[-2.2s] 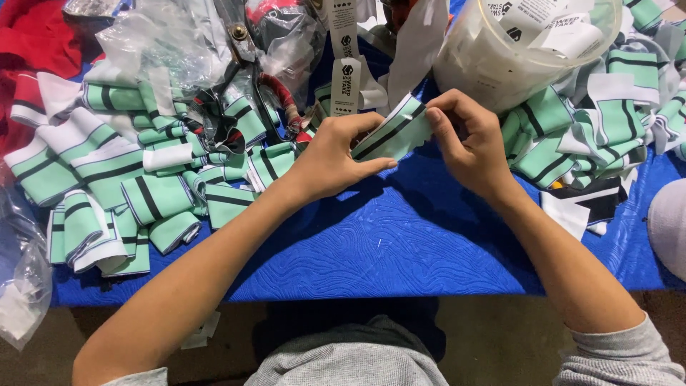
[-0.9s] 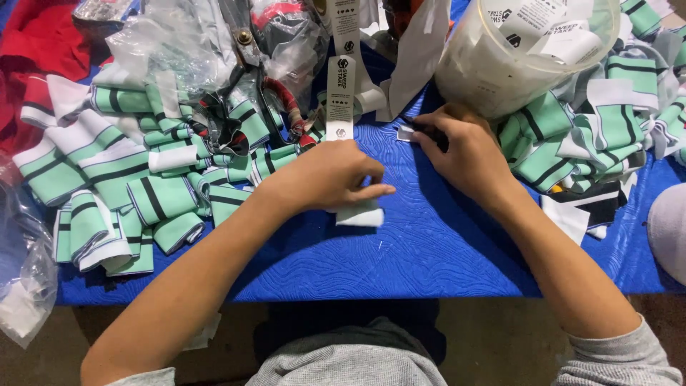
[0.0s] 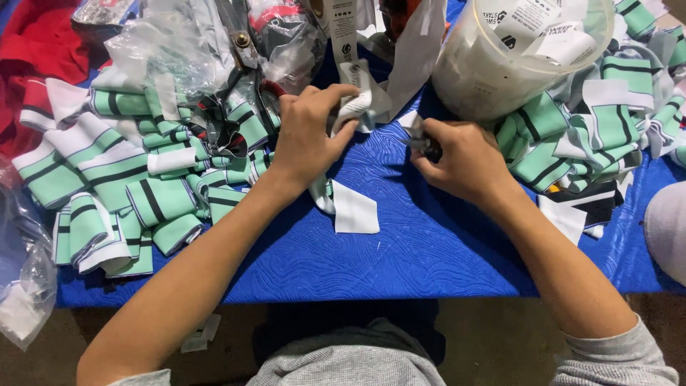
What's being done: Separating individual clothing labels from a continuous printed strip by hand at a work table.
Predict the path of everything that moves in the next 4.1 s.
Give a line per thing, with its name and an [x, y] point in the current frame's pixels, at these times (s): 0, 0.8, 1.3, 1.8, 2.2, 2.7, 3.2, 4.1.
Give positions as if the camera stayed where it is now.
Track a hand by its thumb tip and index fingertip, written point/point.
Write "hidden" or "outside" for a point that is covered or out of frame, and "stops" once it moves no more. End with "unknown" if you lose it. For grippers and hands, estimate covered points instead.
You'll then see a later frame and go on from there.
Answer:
continuous white printed label strip: [354, 96] [396, 120] [388, 130] [378, 125] [381, 131] [388, 133] [388, 137] [401, 150]
black thread snips: [426, 147] [441, 134] [434, 150] [417, 163] [424, 179] [427, 170] [430, 160] [424, 186]
left hand: [356, 127]/[359, 95] [395, 139]/[403, 101] [392, 134]/[393, 112] [374, 124]/[374, 94] [377, 132]/[378, 111] [383, 144]/[389, 101] [389, 160]/[396, 120] [391, 190]/[409, 159]
right hand: [415, 158]/[427, 144] [401, 136]/[409, 144] [395, 158]/[398, 158] [391, 178]/[395, 176] [401, 192]/[403, 194] [418, 159]/[405, 162] [404, 168]/[401, 165] [425, 189]/[400, 176]

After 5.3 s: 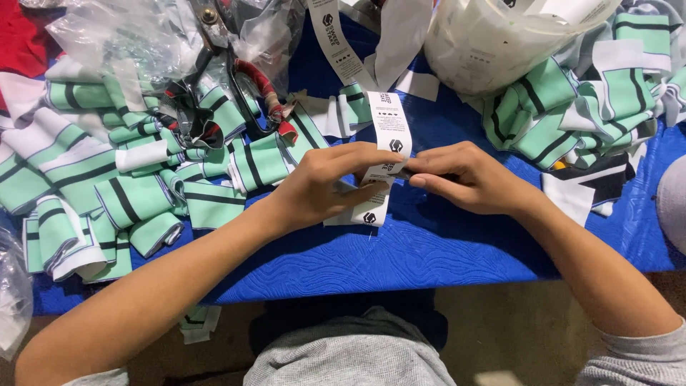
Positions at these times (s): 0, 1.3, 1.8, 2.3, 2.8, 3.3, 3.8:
right hand: [412, 176]/[386, 165] [409, 178]/[384, 168] [408, 177]/[382, 167] [406, 179]/[384, 172] [403, 181]/[383, 175] [400, 181]/[384, 181] [400, 180]/[386, 182]

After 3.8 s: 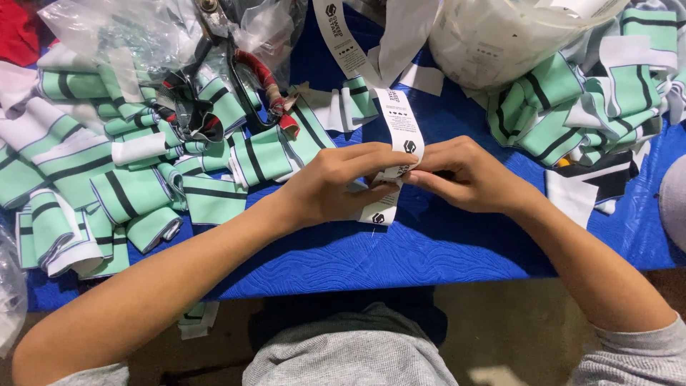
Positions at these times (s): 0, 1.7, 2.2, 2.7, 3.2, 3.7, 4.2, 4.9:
continuous white printed label strip: [406, 142] [383, 107] [377, 107] [347, 104] [350, 107] [351, 105] [354, 111] [365, 117]
black thread snips: hidden hidden [412, 104] [388, 155] [405, 148] [396, 151] [416, 112] [410, 107]
left hand: [395, 187]/[418, 160] [373, 143]/[369, 85] [377, 145]/[377, 129] [344, 111]/[318, 66] [348, 116]/[344, 75] [349, 119]/[346, 69] [362, 142]/[357, 78] [373, 163]/[382, 118]

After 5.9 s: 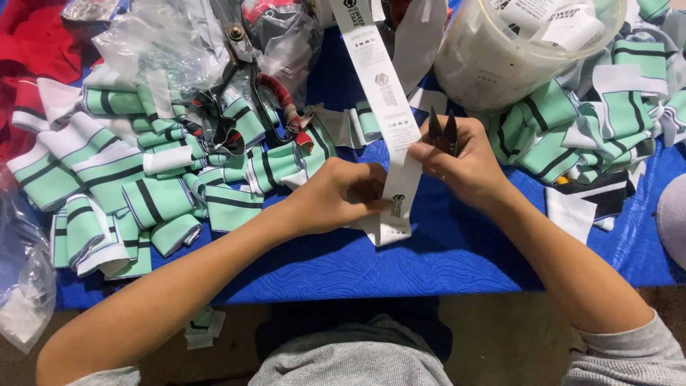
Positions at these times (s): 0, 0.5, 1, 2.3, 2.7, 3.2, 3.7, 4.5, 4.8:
continuous white printed label strip: [400, 134] [373, 131] [378, 119] [366, 118] [370, 121] [367, 122] [370, 121] [359, 111] [366, 119]
black thread snips: [442, 132] [435, 182] [423, 137] [415, 112] [413, 129] [404, 145] [404, 149] [411, 148] [409, 154]
left hand: [391, 210]/[393, 183] [364, 146]/[385, 144] [398, 198]/[394, 208] [375, 159]/[379, 119] [376, 164]/[382, 130] [375, 168]/[381, 121] [377, 178]/[383, 126] [371, 155]/[382, 131] [375, 163]/[386, 129]
right hand: [408, 145]/[422, 160] [395, 202]/[413, 202] [399, 150]/[396, 161] [417, 124]/[391, 123] [426, 131]/[391, 127] [412, 154]/[396, 147] [418, 155]/[398, 148] [422, 156]/[397, 144] [418, 160]/[398, 145]

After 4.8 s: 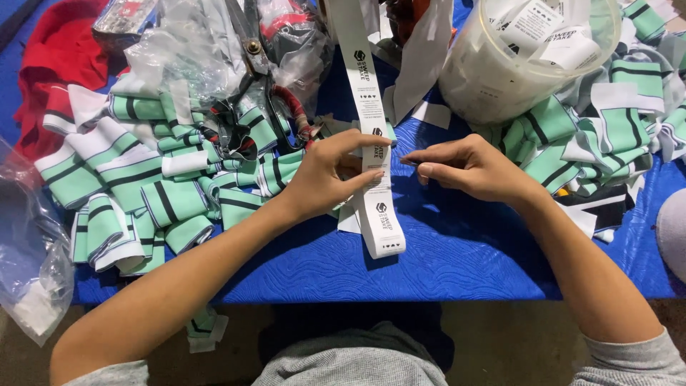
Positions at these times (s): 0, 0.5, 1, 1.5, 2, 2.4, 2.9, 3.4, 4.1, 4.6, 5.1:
continuous white printed label strip: [373, 129] [380, 134] [383, 135] stops
black thread snips: [413, 163] [410, 172] [405, 176] [404, 178] [403, 177] [403, 178] [401, 178] [401, 177] [398, 177] [395, 180] [393, 180]
left hand: [380, 170]/[392, 138] [385, 185]/[399, 152] [387, 186]/[402, 153] stops
right hand: [421, 169]/[403, 154] [415, 177]/[398, 166] [414, 183]/[397, 171] [413, 183]/[396, 171] [412, 182]/[394, 169] [410, 182]/[394, 168] [410, 183]/[393, 171] [408, 183]/[391, 174] [403, 182]/[389, 176] [399, 183]/[383, 178] [398, 183]/[386, 183]

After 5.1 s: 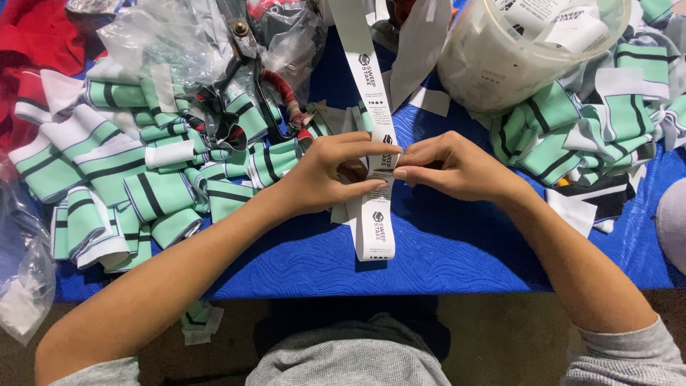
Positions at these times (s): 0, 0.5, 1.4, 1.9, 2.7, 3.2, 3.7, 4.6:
continuous white printed label strip: [382, 127] [382, 127] [382, 126] [382, 126] [382, 126] [371, 105] [344, 92] [357, 89]
black thread snips: [389, 170] [388, 171] [386, 171] [391, 170] [390, 169] [421, 153] [465, 94] [468, 112]
short length of white printed labels: hidden hidden hidden hidden hidden [379, 211] [395, 166] [405, 145]
left hand: [384, 182]/[401, 147] [385, 181]/[401, 146] [383, 182]/[402, 146] [383, 183]/[401, 148] [384, 182]/[402, 146] [383, 171]/[393, 113] [356, 122]/[350, 91] [395, 184]/[394, 113]
right hand: [395, 174]/[382, 173] [393, 174]/[378, 167] [393, 176]/[375, 168] [393, 174]/[377, 167] [393, 176]/[376, 167] [403, 160]/[395, 153] [442, 100]/[440, 107] [446, 117]/[440, 123]

